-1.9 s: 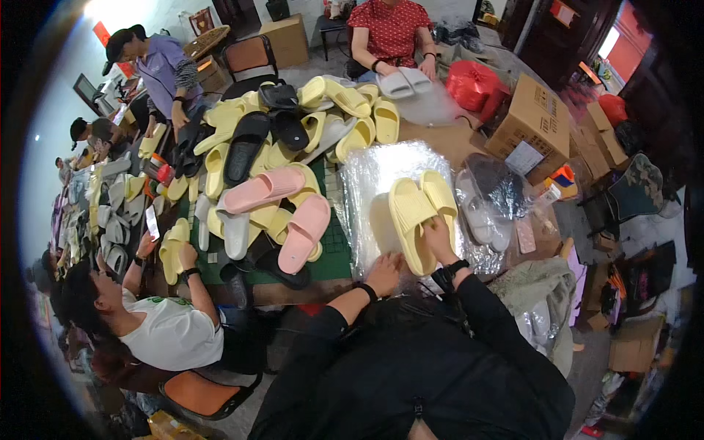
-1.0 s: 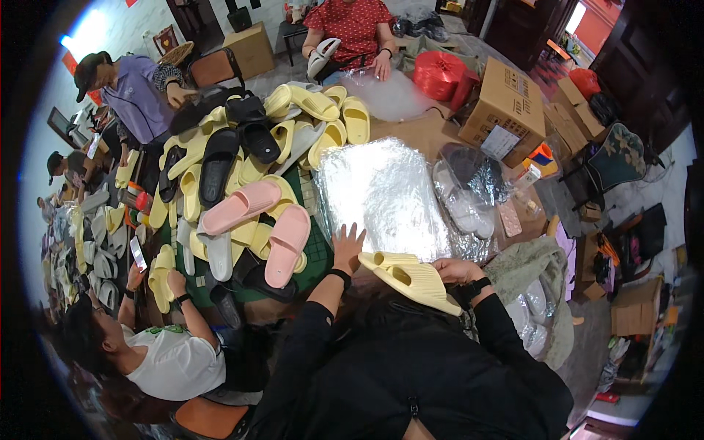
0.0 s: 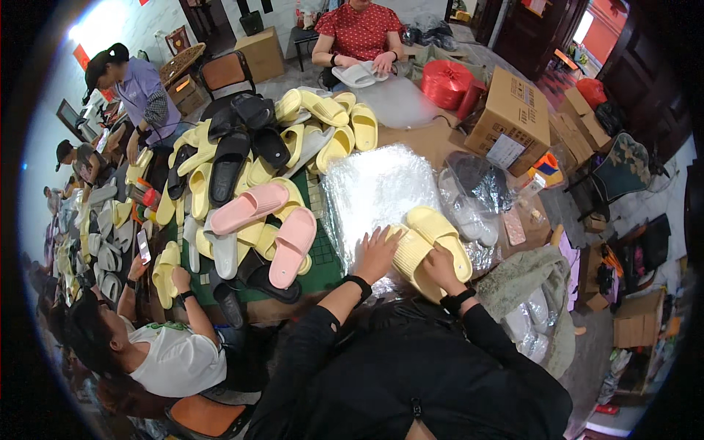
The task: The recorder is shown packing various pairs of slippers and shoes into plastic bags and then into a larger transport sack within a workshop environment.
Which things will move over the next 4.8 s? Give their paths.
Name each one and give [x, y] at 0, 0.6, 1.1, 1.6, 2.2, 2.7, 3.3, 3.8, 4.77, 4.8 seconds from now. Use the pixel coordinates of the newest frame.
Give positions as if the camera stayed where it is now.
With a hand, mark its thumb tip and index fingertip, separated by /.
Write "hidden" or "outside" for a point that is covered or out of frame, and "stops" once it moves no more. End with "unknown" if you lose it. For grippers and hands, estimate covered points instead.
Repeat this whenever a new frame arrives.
pair of yellow slippers: [429, 251] [409, 225] [404, 231] [401, 227] [395, 219] [395, 219] [392, 217] stops
clear plastic bag: [381, 207] [389, 225] [395, 219] [394, 217] [396, 215] [393, 213] [395, 211] [393, 211] [397, 220] [397, 220]
left hand: [395, 247]/[398, 232] [402, 259]/[411, 242] [375, 264]/[364, 240] [370, 268]/[370, 248] [373, 274]/[381, 248] stops
right hand: [428, 259]/[427, 251] [405, 244]/[411, 236] [407, 261]/[411, 256] [399, 278]/[403, 271] [395, 277]/[390, 257] [401, 285]/[404, 278] [415, 276]/[416, 270] [411, 275]/[411, 257] stops

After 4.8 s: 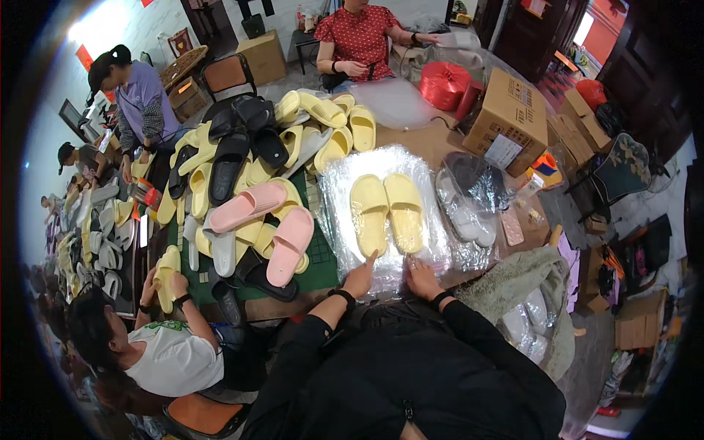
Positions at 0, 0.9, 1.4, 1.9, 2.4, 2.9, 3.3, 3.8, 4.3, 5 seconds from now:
pair of yellow slippers: [386, 214] [389, 212] [389, 212] [395, 213] [395, 214] [402, 187] [466, 144] [471, 171] stops
clear plastic bag: [385, 214] [387, 215] [387, 214] [392, 216] [393, 215] [403, 193] [466, 151] [471, 177] stops
left hand: [368, 276]/[374, 251] [370, 277]/[374, 252] [372, 269]/[376, 247] [392, 268]/[393, 257] [373, 270]/[373, 248] [370, 276]/[375, 260] [370, 277]/[375, 260] [371, 277]/[373, 259] [373, 279]/[373, 260] [349, 236]/[341, 219]
right hand: [409, 278]/[409, 258] [392, 279]/[385, 258] [387, 283]/[388, 292] [406, 260]/[394, 270] [401, 258]/[397, 261] [425, 204]/[420, 197] [470, 174]/[467, 174] [465, 201]/[463, 201] [454, 218]/[444, 218] [408, 269]/[404, 252]

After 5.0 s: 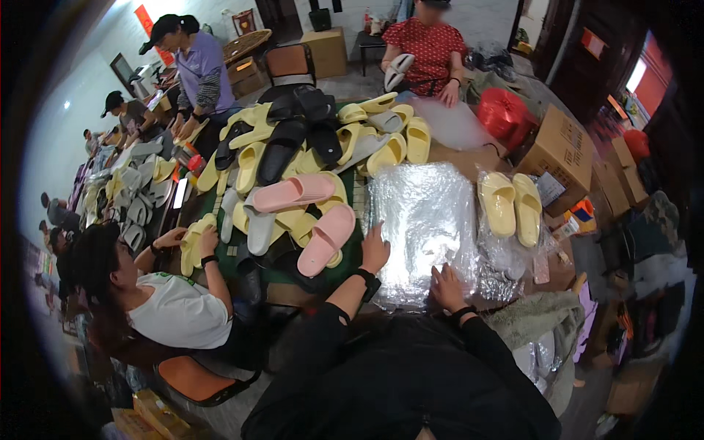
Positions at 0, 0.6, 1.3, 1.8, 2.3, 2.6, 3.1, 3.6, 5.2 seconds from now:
pair of pink slippers: [310, 216] [319, 218] [312, 210] [328, 222] [384, 208] [433, 236] [440, 235] [434, 232] [424, 246]
left hand: [386, 242]/[382, 224] [344, 224]/[320, 224] [327, 214]/[312, 199] [338, 216]/[331, 213] [388, 212]/[388, 207] [430, 234]/[437, 230] [442, 256]/[441, 239] [405, 294]/[413, 286] [412, 291]/[416, 275]
right hand: [434, 286]/[434, 269] [435, 290]/[437, 269] [435, 291]/[437, 269] [428, 289]/[430, 266] [431, 291]/[435, 268] [434, 288]/[438, 268] [433, 292]/[436, 273] [425, 287]/[431, 286] [439, 247]/[435, 242]

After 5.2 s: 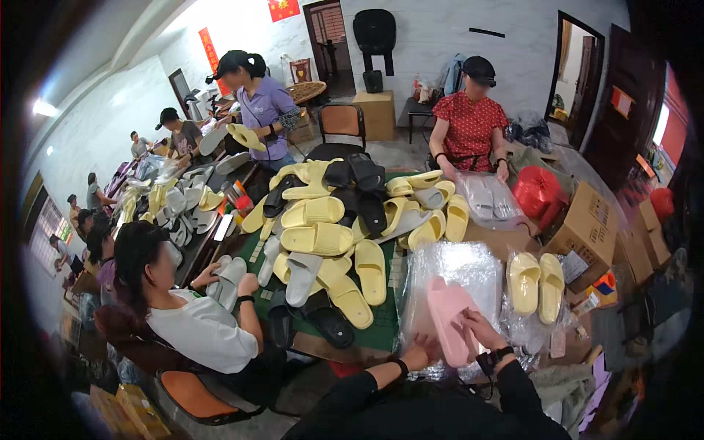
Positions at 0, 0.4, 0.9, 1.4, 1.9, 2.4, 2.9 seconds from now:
pair of pink slippers: [453, 319] [461, 355] [460, 365] [458, 368] [460, 363] [474, 339] [469, 341]
clear plastic bag: [453, 299] [453, 299] [461, 308] [465, 311] [465, 308] [466, 315] [465, 322]
left hand: [434, 358]/[441, 344] [427, 349]/[436, 339] [421, 350]/[426, 342] [434, 333]/[436, 331] [432, 323]/[433, 318] [432, 317]/[432, 311] [446, 328]/[452, 310]
right hand: [467, 321]/[463, 316] [480, 344]/[469, 346] [479, 354]/[467, 356] [477, 360]/[464, 362] [474, 357]/[466, 357] [475, 347]/[475, 345] [462, 362]/[463, 349]

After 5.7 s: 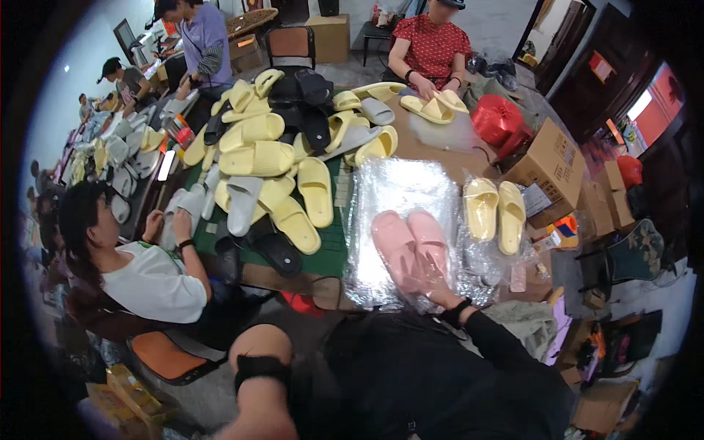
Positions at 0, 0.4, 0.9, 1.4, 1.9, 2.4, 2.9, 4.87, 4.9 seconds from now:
pair of pink slippers: [410, 249] [418, 249] [411, 251] [488, 261] [564, 391] [495, 369] [489, 369] [495, 366] [495, 366]
clear plastic bag: [409, 244] [416, 243] [411, 248] [488, 258] [562, 396] [496, 369] stops
pair of yellow slippers: [255, 146] [255, 146] [294, 139] [398, 172] [428, 229] stops
green woven sack: [526, 328] [526, 328] [526, 328] [526, 328] [526, 328] [512, 403] [505, 422] [476, 387] [477, 389]
right hand: [421, 287]/[424, 259] [430, 278]/[427, 254] [442, 248]/[434, 239] [540, 303]/[533, 272] [580, 434]/[591, 412] [524, 391]/[519, 384] [475, 409]/[482, 414] [446, 407]/[461, 396] [446, 407]/[461, 395]

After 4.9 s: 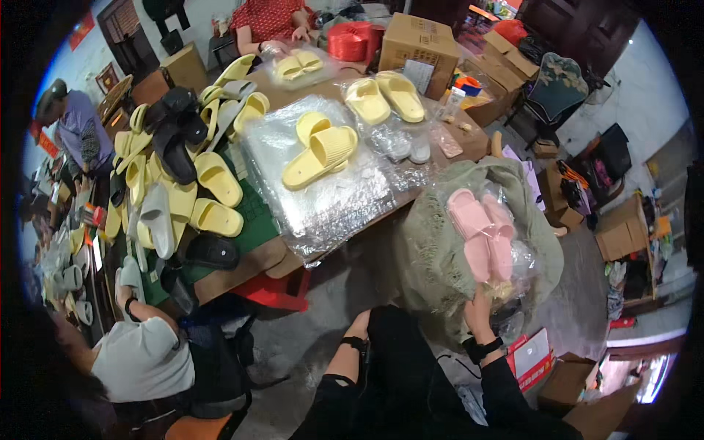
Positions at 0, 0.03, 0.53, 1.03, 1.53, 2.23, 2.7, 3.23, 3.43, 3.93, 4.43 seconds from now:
pair of yellow slippers: [385, 98] [385, 98] [385, 98] [385, 98] [384, 99] [516, 158] [471, 257] [456, 238] stops
clear plastic bag: [387, 103] [387, 103] [387, 103] [387, 103] [386, 105] [518, 167] [476, 258] [461, 237] [461, 237] [461, 237] hidden
green woven sack: [480, 244] [481, 244] [507, 234] [501, 204] [486, 179] [495, 215] [523, 179] [523, 163] [515, 172] [534, 207] [576, 277]
bagged pair of black slippers: hidden hidden hidden hidden hidden [497, 105] [484, 259] [446, 187] hidden hidden hidden
bagged pair of grey slippers: [401, 141] [401, 141] [401, 141] [401, 141] [401, 141] [401, 141] [401, 141] [401, 141] [399, 127] [446, 83] [492, 236]
left hand: [376, 309]/[384, 313] [376, 305]/[385, 309] [433, 272]/[415, 256] [392, 272]/[391, 273] [397, 255]/[403, 259] [395, 213]/[414, 212] [415, 202]/[432, 204] [401, 216]/[407, 216] [401, 231]/[404, 234] [383, 224]/[389, 220] [420, 221]/[412, 220]
right hand: [475, 300]/[479, 279] [474, 299]/[479, 277] [420, 327]/[424, 323] [406, 109]/[438, 108] [409, 106]/[408, 108] [567, 187]/[561, 181] [498, 240]/[508, 218] [406, 166]/[400, 159] [401, 161]/[400, 154] [496, 100]/[489, 85] [459, 276]/[452, 267]

